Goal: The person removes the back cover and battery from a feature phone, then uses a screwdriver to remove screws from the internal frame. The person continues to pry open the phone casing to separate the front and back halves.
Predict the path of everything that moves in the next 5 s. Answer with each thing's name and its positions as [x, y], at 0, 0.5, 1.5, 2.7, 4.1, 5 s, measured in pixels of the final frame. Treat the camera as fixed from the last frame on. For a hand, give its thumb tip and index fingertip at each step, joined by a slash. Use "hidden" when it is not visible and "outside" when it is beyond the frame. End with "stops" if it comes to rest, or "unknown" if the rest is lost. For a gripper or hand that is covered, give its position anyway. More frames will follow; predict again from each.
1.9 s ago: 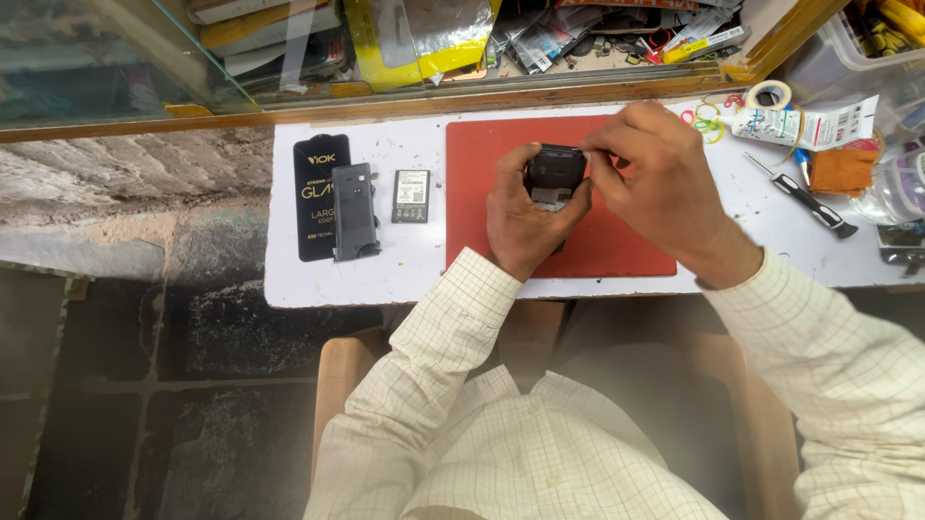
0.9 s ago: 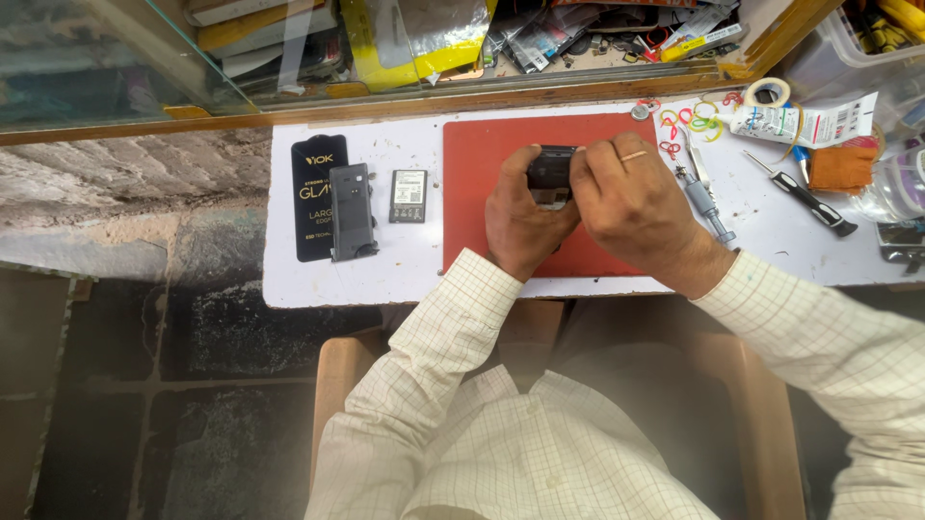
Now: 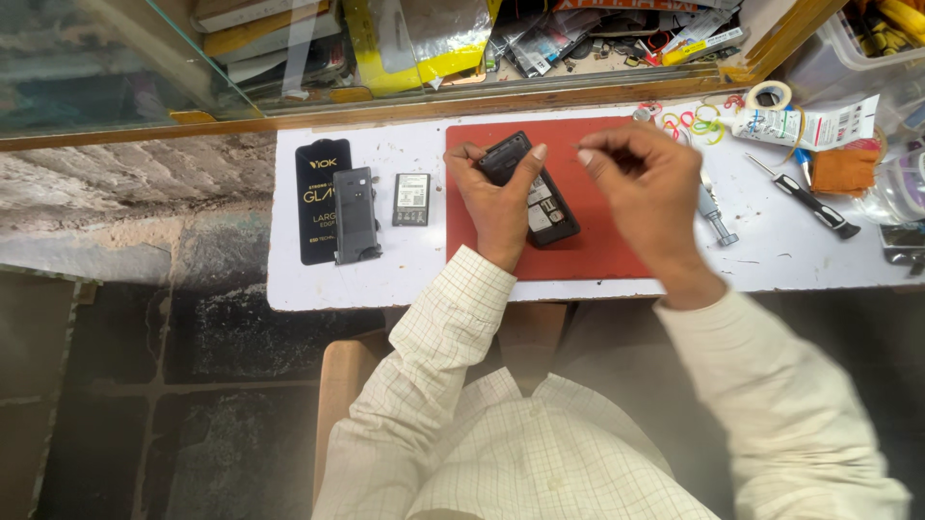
black feature phone: [529, 188] [528, 183] [533, 215] [514, 218] [522, 224] [519, 225]
left hand: [538, 151]/[486, 155] [483, 159]/[488, 166] [504, 153]/[492, 167] [482, 172]/[470, 195] [480, 181]/[471, 197] [473, 183]/[464, 203]
right hand: [581, 154]/[582, 144] [543, 162]/[545, 156] [529, 176]/[526, 171] [550, 219]/[544, 210] [579, 235]/[574, 223] [581, 239]/[576, 224]

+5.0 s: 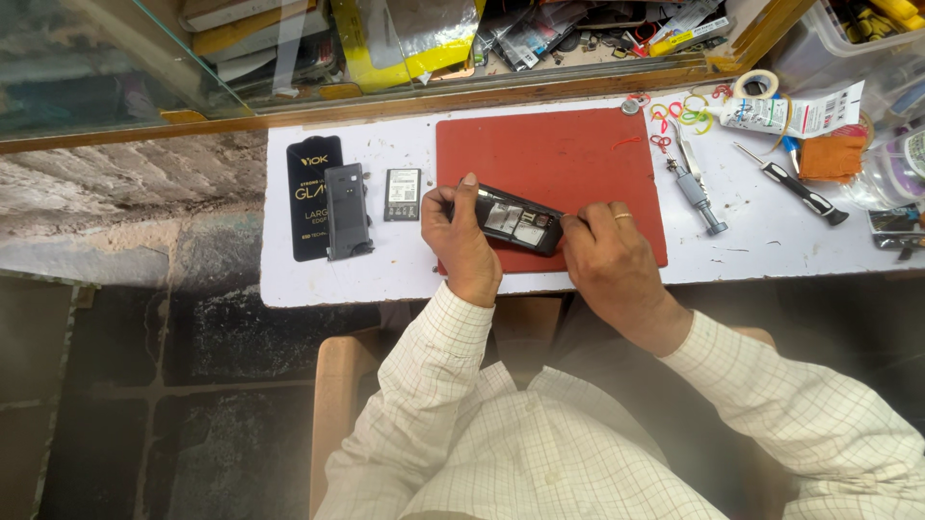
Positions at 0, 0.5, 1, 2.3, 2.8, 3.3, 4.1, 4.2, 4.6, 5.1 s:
black feature phone: [513, 220] [515, 215] [523, 215] [510, 224] [530, 181] [544, 170] [541, 142] [512, 137] [493, 138] [476, 130]
thin metal pry tool: hidden hidden hidden hidden [598, 134] [598, 145] [615, 135] [624, 139] [624, 152] [616, 162]
left hand: [466, 179]/[457, 199] [476, 175]/[464, 199] [490, 183]/[474, 202] [524, 257]/[507, 195] [561, 212]/[514, 168] [582, 178]/[516, 166] [574, 152]/[517, 136] [540, 147]/[491, 122] [490, 135]/[461, 110] [470, 117]/[442, 87]
right hand: [574, 232]/[569, 217] [569, 222]/[566, 211] [583, 220]/[571, 213] [555, 204]/[546, 204] [600, 139]/[597, 135] [600, 150]/[605, 147] [625, 144]/[630, 135] [635, 147]/[637, 139] [635, 161]/[636, 152] [628, 168]/[628, 161]

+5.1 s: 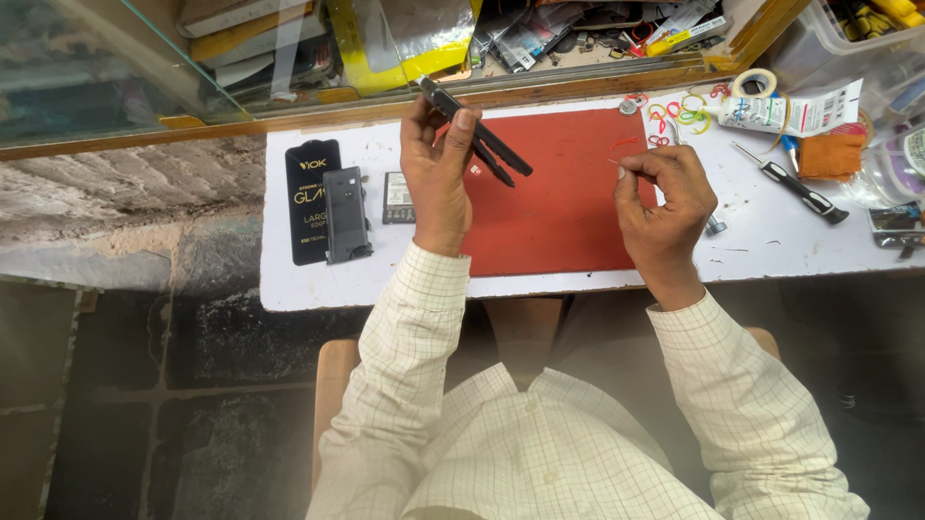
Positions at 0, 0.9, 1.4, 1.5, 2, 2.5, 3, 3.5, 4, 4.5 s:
black feature phone: [474, 131] [549, 156] [550, 154] [550, 153] [552, 154] [549, 158] [556, 163] [557, 163] [558, 163] [561, 178]
thin metal pry tool: [614, 162] [593, 138] [593, 132] [594, 132] [593, 122] [589, 125] hidden hidden hidden hidden
left hand: [468, 119]/[440, 89] [580, 163]/[529, 122] [580, 168]/[528, 128] [579, 168]/[527, 128] [578, 169]/[529, 142] [572, 168]/[529, 145] [579, 173]/[532, 147] [580, 175]/[534, 147] [579, 178]/[536, 149] [579, 195]/[546, 171]
right hand: [627, 168]/[627, 161] [595, 141]/[594, 133] [594, 132]/[595, 128] [594, 130]/[595, 127] [600, 122]/[600, 121] [595, 127]/[594, 124] [602, 136]/[603, 132] [600, 141]/[602, 133] [601, 144]/[602, 137] [598, 155]/[593, 152]

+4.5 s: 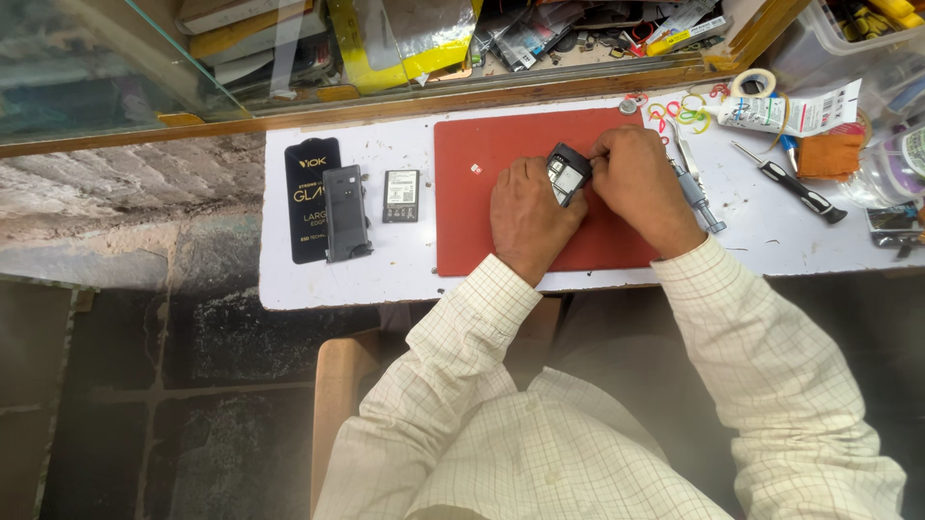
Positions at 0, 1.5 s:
right hand: [597, 155]/[592, 152] [626, 179]/[619, 170]

